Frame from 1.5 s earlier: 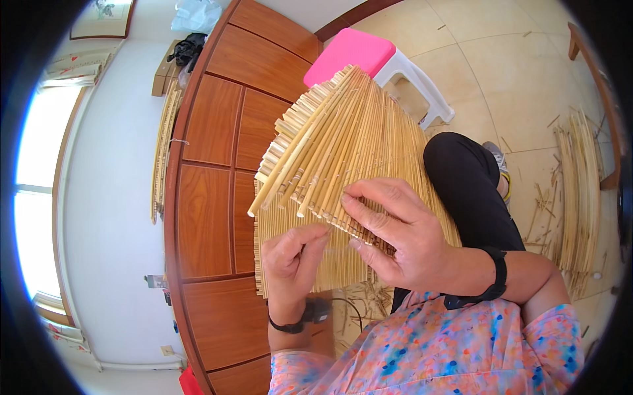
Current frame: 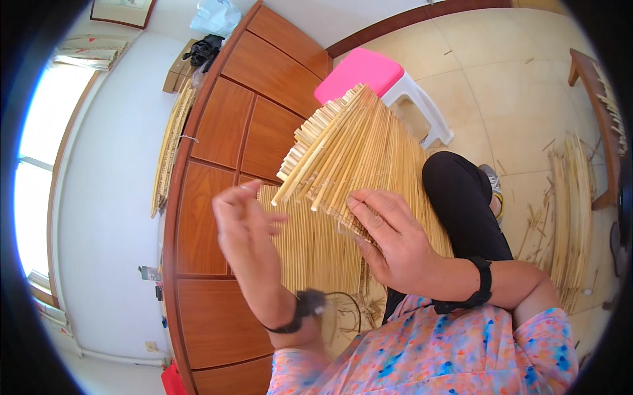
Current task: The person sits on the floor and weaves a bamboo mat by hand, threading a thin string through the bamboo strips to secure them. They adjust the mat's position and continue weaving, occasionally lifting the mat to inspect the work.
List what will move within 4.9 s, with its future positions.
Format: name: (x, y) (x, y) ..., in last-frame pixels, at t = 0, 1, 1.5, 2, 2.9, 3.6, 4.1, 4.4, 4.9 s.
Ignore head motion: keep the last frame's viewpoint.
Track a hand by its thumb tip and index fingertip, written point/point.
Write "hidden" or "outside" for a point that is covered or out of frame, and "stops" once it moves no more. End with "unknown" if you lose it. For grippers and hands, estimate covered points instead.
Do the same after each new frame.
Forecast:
woven bamboo mat: (361, 158) (381, 153) (410, 148) (413, 142) (409, 140) (410, 142) (412, 138) (412, 142) (431, 107)
needle with white string: hidden (393, 253) hidden hidden (441, 188) (322, 187) (313, 164) (323, 169) (362, 225)
left hand: (247, 197)/(250, 190) (352, 234)/(331, 215) (417, 241)/(407, 216) (438, 220)/(442, 209) (436, 195)/(441, 196) (185, 183)/(196, 167) (214, 152)/(223, 139) (224, 160)/(232, 151) (228, 201)/(236, 194)
right hand: (365, 238)/(354, 203) (435, 257)/(426, 245) (449, 211)/(441, 218) (447, 212)/(442, 214) (449, 207)/(448, 208) (455, 203)/(453, 199) (456, 203)/(460, 190) (446, 210)/(451, 193) (492, 205)/(494, 167)

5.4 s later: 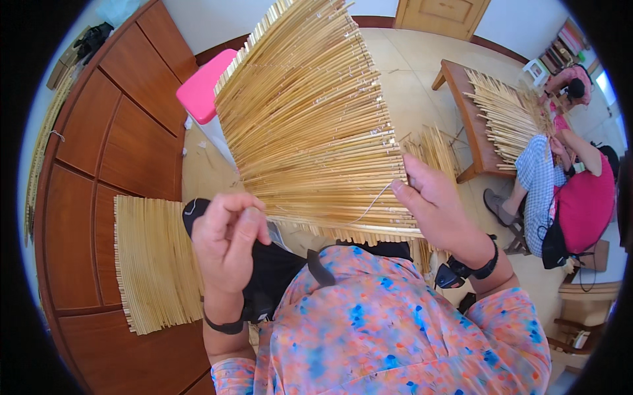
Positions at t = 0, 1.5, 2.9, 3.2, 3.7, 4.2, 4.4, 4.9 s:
woven bamboo mat: (315, 133) (298, 132) (299, 134) (300, 134) (301, 134) (300, 133) (299, 134) (287, 133)
needle with white string: (361, 215) (344, 184) (344, 190) (347, 189) (347, 187) (343, 186) (345, 186) (342, 177)
left hand: (251, 207)/(258, 205) (319, 208)/(325, 194) (315, 205)/(327, 191) (317, 206)/(329, 192) (317, 208)/(327, 191) (316, 210)/(317, 203) (315, 205)/(325, 190) (307, 213)/(315, 195)
right hand: (393, 184)/(383, 159) (380, 159)/(371, 151) (380, 162)/(367, 151) (381, 162)/(368, 151) (381, 162)/(368, 151) (381, 161)/(368, 150) (379, 162)/(370, 150) (365, 162)/(361, 157)

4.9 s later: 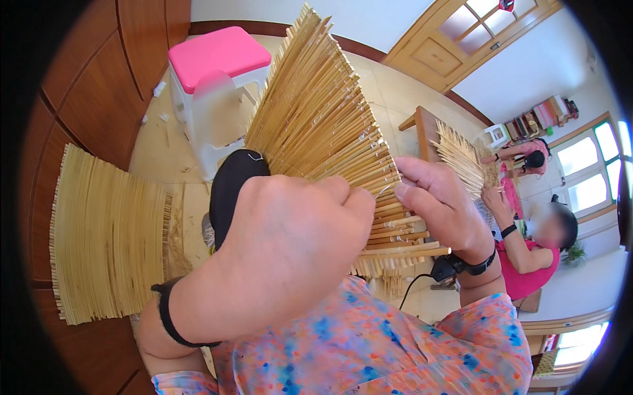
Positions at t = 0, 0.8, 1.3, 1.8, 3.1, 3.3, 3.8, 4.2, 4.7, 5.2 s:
woven bamboo mat: (321, 133) (288, 140) (295, 134) (290, 138) (290, 127) stops
needle with white string: (382, 193) (227, 225) (223, 228) (225, 238) (240, 267) (243, 271) (243, 269) (248, 280) (250, 276) (244, 278)
left hand: (333, 219)/(348, 203) (201, 227)/(219, 214) (206, 236)/(219, 220) (214, 236)/(225, 227) (233, 258)/(242, 244) (234, 268)/(238, 257) (236, 264)/(244, 254) (243, 268)/(248, 258) (241, 260)/(254, 249) (233, 270)/(246, 255)
right hand: (399, 184)/(383, 178) (280, 242)/(278, 174) (283, 250)/(283, 180) (278, 252)/(273, 188) (276, 229)/(258, 200) (282, 240)/(267, 207) (286, 242)/(269, 206) (294, 245)/(281, 214) (285, 236)/(271, 203) (283, 239)/(267, 206)

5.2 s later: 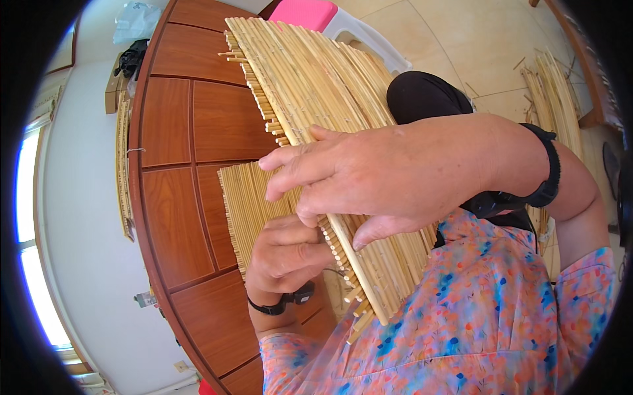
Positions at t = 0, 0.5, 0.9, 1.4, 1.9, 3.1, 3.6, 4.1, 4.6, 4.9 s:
needle with white string: (337, 270) (336, 272) (335, 271) (333, 273) (332, 273) (335, 277) (329, 280) (324, 253) (356, 245) (348, 239)
left hand: (332, 261)/(334, 252) (331, 260)/(333, 250) (329, 260)/(334, 251) (328, 259)/(335, 249) (328, 261)/(335, 250) (324, 263)/(329, 258) (323, 257)/(322, 253) (310, 258)/(311, 255) (321, 254)/(318, 258) (311, 249)/(305, 242)
right hand: (363, 237)/(329, 217) (360, 234)/(328, 217) (351, 234)/(320, 209) (354, 232)/(328, 217) (349, 233)/(322, 212) (345, 235)/(315, 220) (342, 234)/(311, 220) (342, 235)/(313, 217) (341, 233)/(315, 211) (338, 227)/(307, 214)

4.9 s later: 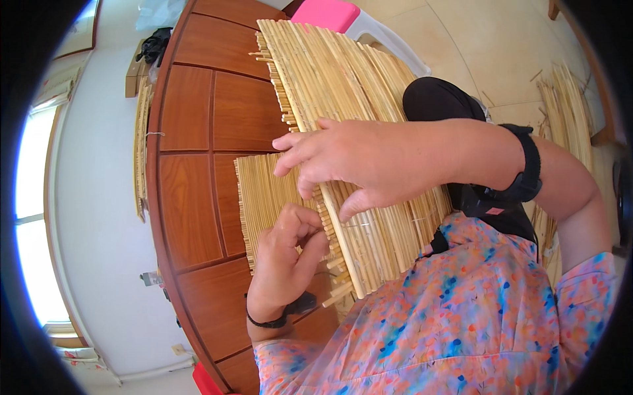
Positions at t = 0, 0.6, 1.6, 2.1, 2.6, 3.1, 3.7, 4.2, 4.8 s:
woven bamboo mat: (351, 117) (352, 142) (330, 119) (342, 108) (347, 105) (343, 105) (343, 105) (344, 104) (353, 94)
needle with white string: (356, 225) (352, 221) (352, 221) (379, 196) (386, 188) (388, 186) (398, 184) (406, 184) (407, 190)
left hand: (320, 233)/(316, 225) (319, 155)/(329, 152) (329, 168)/(329, 156) (389, 168)/(402, 164) (398, 170)/(417, 164) (378, 158)/(411, 156) (390, 156)/(411, 154) (391, 154)/(406, 155) (382, 188)/(377, 183)
right hand: (347, 212)/(320, 198) (391, 227)/(392, 222) (407, 155)/(408, 175) (421, 148)/(415, 146) (435, 144)/(430, 147) (430, 148)/(423, 151) (427, 153)/(421, 156) (426, 156)/(418, 157) (435, 145)/(430, 149)

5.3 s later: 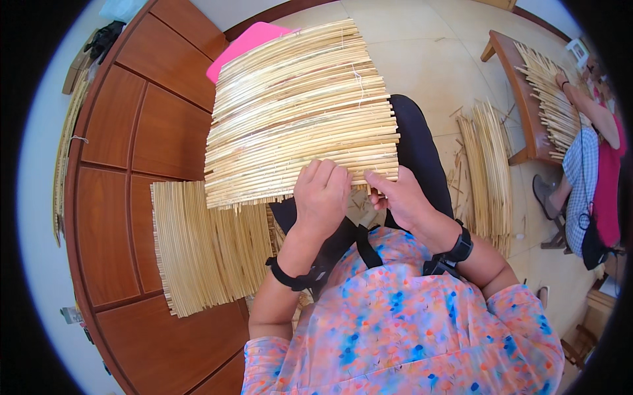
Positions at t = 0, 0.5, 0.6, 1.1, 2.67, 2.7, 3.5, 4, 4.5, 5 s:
woven bamboo mat: (299, 114) (300, 115) (297, 116) (312, 125) (313, 119) (313, 119) (323, 114) (400, 67) (414, 108) (343, 171)
needle with white string: (353, 196) (330, 160) (335, 164) (339, 150) (317, 162) (317, 162) (323, 159) (420, 130) (440, 80) (309, 128)
left hand: (347, 177)/(344, 178) (312, 150)/(312, 156) (310, 145)/(315, 149) (312, 78)/(324, 87) (327, 203)/(334, 194) (327, 202)/(333, 195) (343, 205)/(345, 199) (452, 230)/(445, 224) (408, 94)/(399, 94) (284, 116)/(287, 110)
right hand: (366, 172)/(365, 179) (364, 176)/(362, 181) (365, 172)/(362, 177) (364, 170)/(362, 173) (378, 171)/(370, 171) (377, 171)/(370, 171) (387, 166)/(380, 163) (523, 158)/(519, 133) (467, 37)/(465, 59) (313, 56)/(338, 79)

